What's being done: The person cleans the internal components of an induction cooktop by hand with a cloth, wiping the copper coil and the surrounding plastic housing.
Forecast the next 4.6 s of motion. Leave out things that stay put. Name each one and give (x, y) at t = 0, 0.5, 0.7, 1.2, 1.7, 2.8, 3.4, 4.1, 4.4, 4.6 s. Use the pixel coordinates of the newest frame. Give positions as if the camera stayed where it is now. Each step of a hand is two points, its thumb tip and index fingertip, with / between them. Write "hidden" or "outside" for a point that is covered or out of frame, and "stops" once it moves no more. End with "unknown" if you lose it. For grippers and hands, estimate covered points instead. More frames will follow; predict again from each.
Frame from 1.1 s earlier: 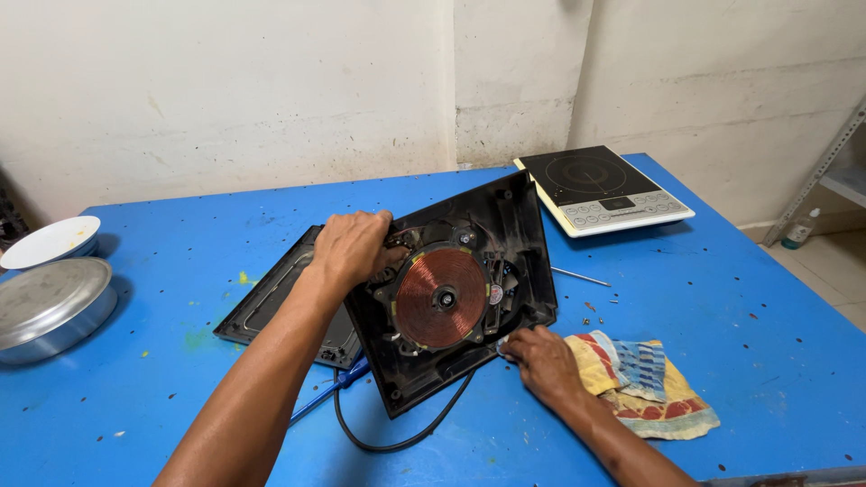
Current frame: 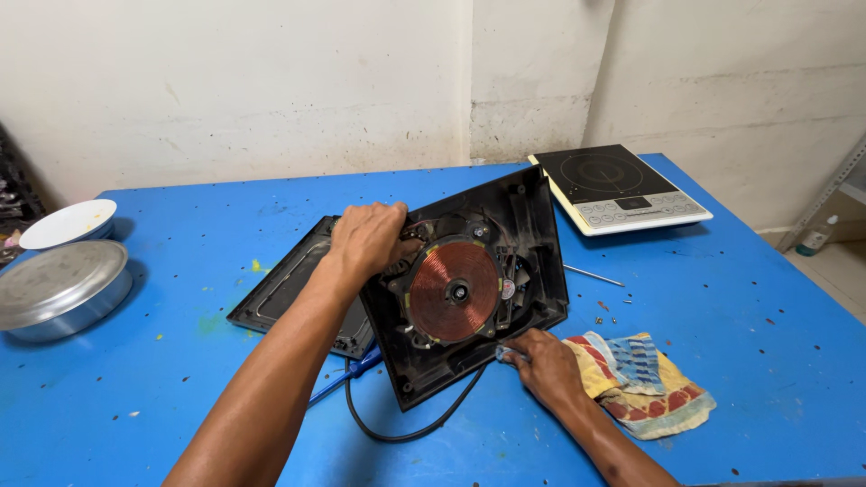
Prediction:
black cooktop housing with copper coil: (460, 288) (459, 288) (458, 287) (460, 286) (462, 290) (464, 289) (481, 292) stops
yellow, blue and red patterned cloth: (632, 384) (629, 383) (624, 382) (584, 383) (621, 312) (540, 377) (533, 381) (547, 378) (553, 371) (543, 374)
left hand: (417, 242)/(390, 226) (416, 243)/(390, 225) (415, 244)/(390, 227) (417, 243)/(392, 225) (418, 244)/(392, 224) (423, 246)/(398, 226) (438, 248)/(413, 227) (444, 251)/(418, 229) stops
right hand: (503, 356)/(506, 345) (503, 354)/(509, 347) (490, 358)/(498, 351) (550, 327)/(551, 335) (642, 245)/(637, 230) (484, 401)/(485, 379) (482, 408)/(471, 359) (501, 405)/(485, 355) (517, 390)/(504, 347) (500, 384)/(487, 355)

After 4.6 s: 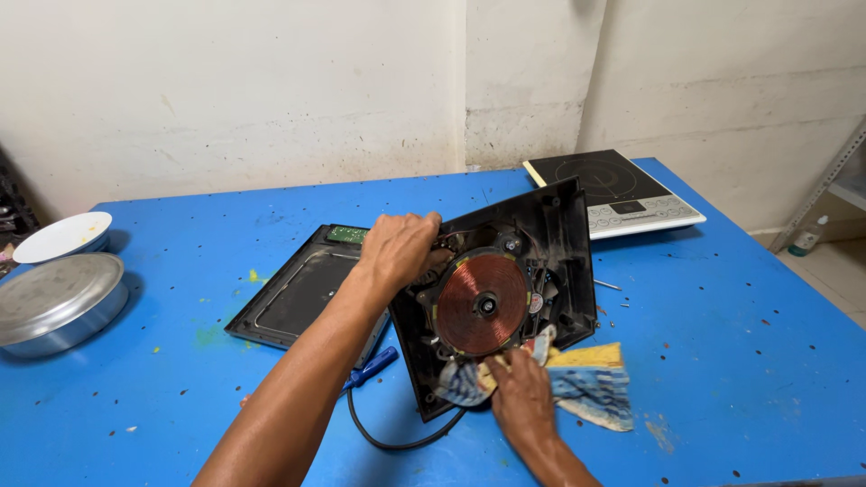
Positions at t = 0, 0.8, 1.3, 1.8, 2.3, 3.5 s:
yellow, blue and red patterned cloth: (548, 377) (562, 386) (578, 389) (586, 386) (576, 383) (574, 332)
right hand: (505, 388)/(492, 359) (515, 376)/(505, 360) (541, 375)/(531, 360) (552, 374)/(550, 354) (530, 382)/(524, 357) (595, 226)/(579, 221)

